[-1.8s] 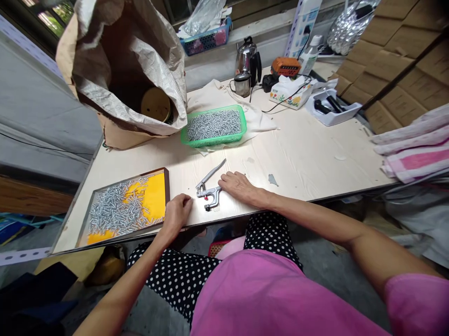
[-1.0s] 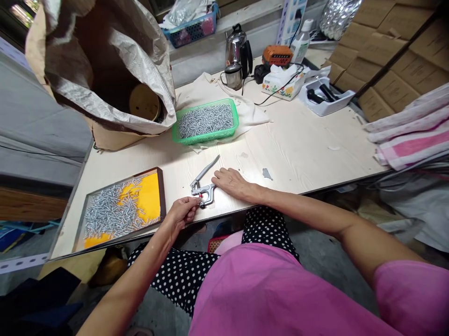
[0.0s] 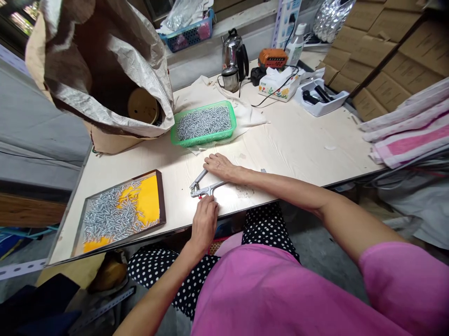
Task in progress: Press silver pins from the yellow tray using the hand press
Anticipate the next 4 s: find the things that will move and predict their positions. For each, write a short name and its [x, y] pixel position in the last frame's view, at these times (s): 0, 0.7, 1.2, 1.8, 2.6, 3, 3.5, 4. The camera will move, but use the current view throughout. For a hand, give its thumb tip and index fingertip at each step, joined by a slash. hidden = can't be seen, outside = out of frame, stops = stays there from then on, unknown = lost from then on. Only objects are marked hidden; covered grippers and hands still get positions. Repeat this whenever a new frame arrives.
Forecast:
silver hand press pliers: [206, 189] [205, 189] [205, 189] [206, 190] [212, 183] [213, 181] [208, 182] [201, 184]
left hand: [216, 208]/[218, 207] [200, 197]/[197, 203] [207, 199]/[197, 207] [207, 200]/[200, 206] [213, 188]/[211, 172] [215, 184]/[214, 177] [219, 193]/[212, 178] [204, 217]/[203, 203]
right hand: [208, 168]/[207, 169] [202, 165]/[202, 167] [202, 165]/[202, 167] [218, 186]/[202, 170] [221, 188]/[213, 173] [220, 183]/[219, 176] [218, 182]/[214, 167] [197, 201]/[200, 201]

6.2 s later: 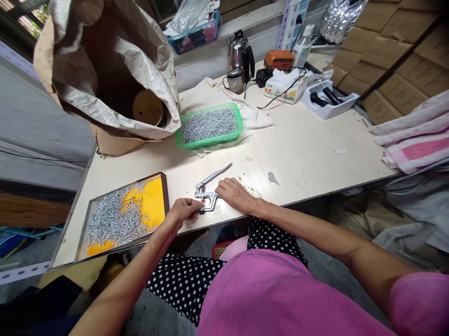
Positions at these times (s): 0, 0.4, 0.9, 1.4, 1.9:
silver hand press pliers: [209, 194] [209, 195] [208, 195] [209, 195] [218, 189]
left hand: [209, 204]/[201, 208] [210, 207]/[199, 211] [211, 209]/[200, 213] [206, 204]/[201, 211] [222, 196]/[218, 181]
right hand: [217, 194]/[219, 195] [217, 195]/[218, 195] [220, 200]/[215, 176] [222, 197]/[223, 183] [228, 193]/[226, 182]

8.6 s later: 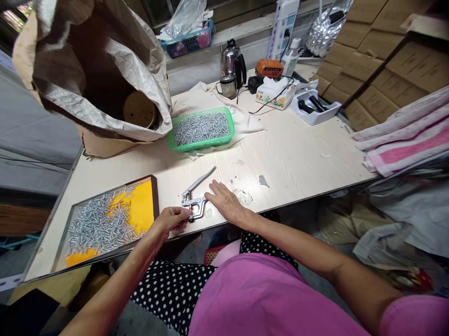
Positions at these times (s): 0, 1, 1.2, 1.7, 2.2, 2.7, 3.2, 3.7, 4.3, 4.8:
silver hand press pliers: [197, 201] [197, 200] [197, 200] [206, 194] [208, 192] [196, 194] [193, 188] [199, 196] [198, 195] [198, 200]
left hand: [198, 211]/[190, 216] [200, 215]/[192, 218] [198, 212]/[190, 220] [208, 201]/[206, 182] [209, 194]/[208, 192] [193, 216]/[191, 207] [202, 222]/[199, 207] [192, 228]/[195, 217] [126, 200]/[133, 203] [183, 209]/[180, 210]
right hand: [213, 198]/[207, 198] [211, 202]/[202, 183] [211, 201]/[207, 189] [215, 204]/[208, 182] [212, 191]/[212, 188] [212, 182]/[211, 178] [186, 199]/[186, 200] [159, 186]/[158, 186] [201, 196]/[197, 192] [206, 199]/[206, 200]

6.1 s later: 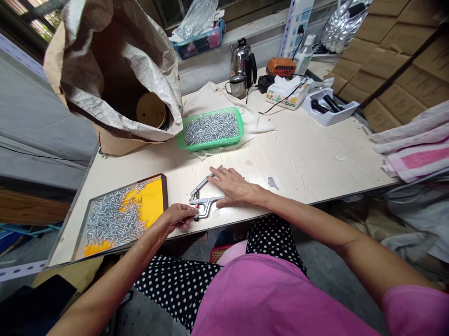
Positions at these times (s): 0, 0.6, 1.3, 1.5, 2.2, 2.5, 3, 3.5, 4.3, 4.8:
silver hand press pliers: [204, 200] [205, 199] [217, 195] [217, 196] [204, 199] [203, 201] stops
left hand: [204, 213]/[195, 216] [202, 210]/[195, 218] [218, 199]/[217, 194] [217, 198]/[217, 198] [238, 216]/[233, 197] [241, 230]/[240, 215] [129, 208]/[133, 208] [136, 202]/[141, 205] [198, 207]/[193, 215] [201, 213]/[195, 219]
right hand: [217, 206]/[208, 181] [217, 202]/[217, 188] [222, 197]/[223, 192] [221, 195]/[223, 194] [209, 178]/[208, 177] [197, 210]/[198, 209] [189, 211]/[190, 212] [210, 140]/[204, 130] [218, 200]/[216, 202] [217, 201]/[216, 203]

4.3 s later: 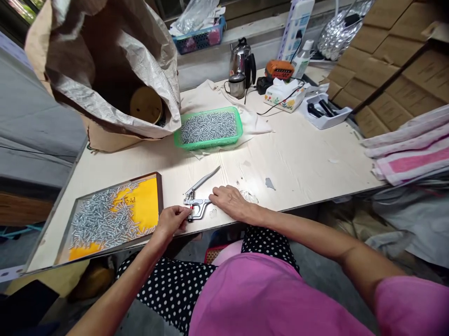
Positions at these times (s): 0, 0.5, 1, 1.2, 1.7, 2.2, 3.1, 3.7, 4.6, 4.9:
silver hand press pliers: [199, 201] [199, 203] [198, 204] [199, 204] [199, 204] [209, 194] [204, 200] [198, 199] [196, 202] [196, 201]
left hand: [194, 207]/[189, 216] [198, 213]/[191, 219] [198, 214]/[191, 221] [199, 215]/[191, 222] [195, 213]/[188, 224] [212, 201]/[210, 183] [238, 220]/[235, 200] [240, 221]/[234, 203] [155, 180]/[159, 181] [155, 181]/[159, 180]
right hand: [215, 200]/[213, 202] [214, 201]/[213, 203] [214, 203]/[214, 203] [213, 207]/[205, 183] [213, 204]/[210, 187] [218, 203]/[214, 184] [216, 175]/[216, 173] [184, 217]/[186, 217] [210, 201]/[203, 198] [216, 205]/[206, 202]

